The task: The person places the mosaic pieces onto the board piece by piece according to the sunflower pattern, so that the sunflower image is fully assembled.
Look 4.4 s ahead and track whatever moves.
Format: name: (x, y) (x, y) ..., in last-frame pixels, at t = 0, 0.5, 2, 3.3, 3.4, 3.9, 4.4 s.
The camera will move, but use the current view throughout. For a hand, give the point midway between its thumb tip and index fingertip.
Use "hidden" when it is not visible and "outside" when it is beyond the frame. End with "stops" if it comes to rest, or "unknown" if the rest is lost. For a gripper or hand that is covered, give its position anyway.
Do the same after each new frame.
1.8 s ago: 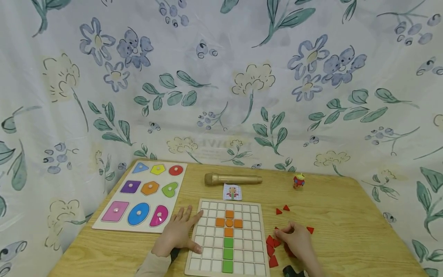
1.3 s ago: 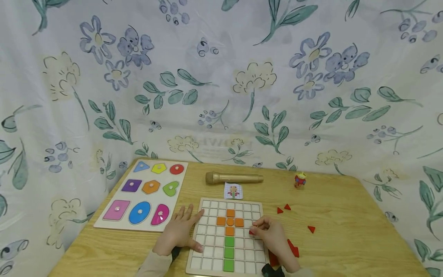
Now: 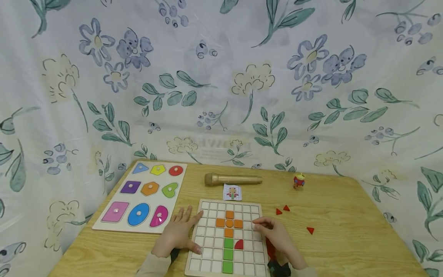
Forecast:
red quarter-circle mosaic piece: (288, 246) (288, 246) (289, 244) (281, 234) (279, 234) (260, 237) (249, 243)
right hand: (249, 225) (282, 233) (284, 239) (279, 233) (276, 233) (257, 237) (244, 243)

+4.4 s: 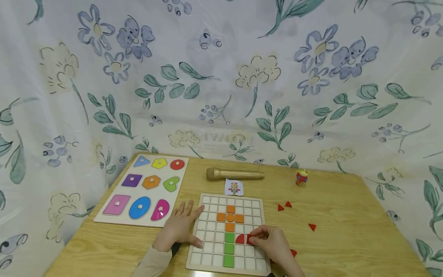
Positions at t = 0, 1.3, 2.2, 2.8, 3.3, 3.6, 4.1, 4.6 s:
red quarter-circle mosaic piece: (293, 252) hidden (291, 251) (287, 241) (280, 239) (267, 239) (242, 251) (239, 250)
right hand: (245, 238) (258, 232) (283, 253) (282, 242) (276, 240) (264, 240) (241, 250) (238, 250)

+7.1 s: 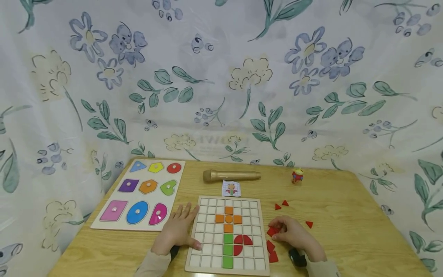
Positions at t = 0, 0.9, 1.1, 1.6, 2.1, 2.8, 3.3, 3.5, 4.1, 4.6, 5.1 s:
red quarter-circle mosaic piece: (272, 231) (265, 215) (255, 213) (219, 233) (217, 239) stops
red quarter-circle mosaic piece: (271, 246) (271, 246) (271, 246) (271, 246) (271, 246) (271, 246) (271, 246) (271, 246) (273, 231) stops
right hand: (265, 233) (260, 211) (251, 209) (214, 229) (211, 237) (238, 216) (261, 230) (263, 236) (267, 231) (268, 232) (270, 237)

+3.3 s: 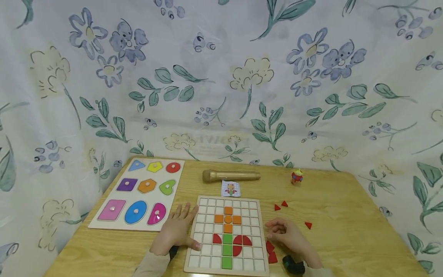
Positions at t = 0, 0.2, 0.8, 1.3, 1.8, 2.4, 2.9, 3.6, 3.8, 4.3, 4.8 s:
red quarter-circle mosaic piece: (269, 247) (269, 247) (273, 232) (273, 234) (274, 235) (270, 225) (243, 219) (208, 237) stops
right hand: (260, 231) (263, 237) (267, 232) (268, 233) (269, 238) (267, 223) (240, 218) (204, 235) (203, 238) (213, 224) (244, 224)

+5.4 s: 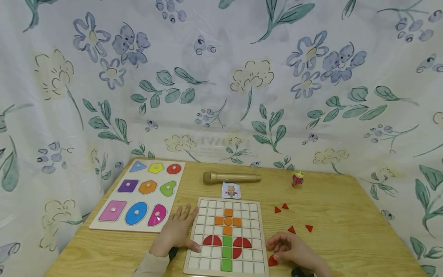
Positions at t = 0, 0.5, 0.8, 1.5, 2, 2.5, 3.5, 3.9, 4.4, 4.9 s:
red quarter-circle mosaic piece: (273, 261) (271, 249) (271, 249) (271, 240) (244, 235) (217, 248) stops
right hand: (266, 250) (263, 250) (264, 250) (266, 240) (237, 234) (211, 252) (211, 242) (263, 212) (286, 226) (281, 224)

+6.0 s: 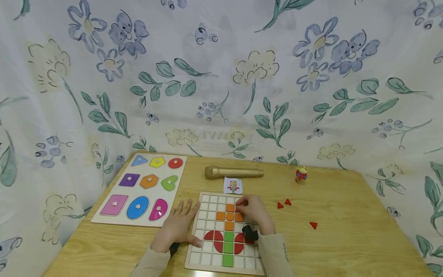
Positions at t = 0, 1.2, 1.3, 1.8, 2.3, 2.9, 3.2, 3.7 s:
small red triangle mosaic piece: (287, 202) (287, 201) (286, 201) (286, 202) (266, 206) (243, 223) (239, 225) (237, 225)
right hand: (232, 207) (286, 197) (283, 199) (279, 202) (261, 208) (240, 225) (234, 227) (232, 226)

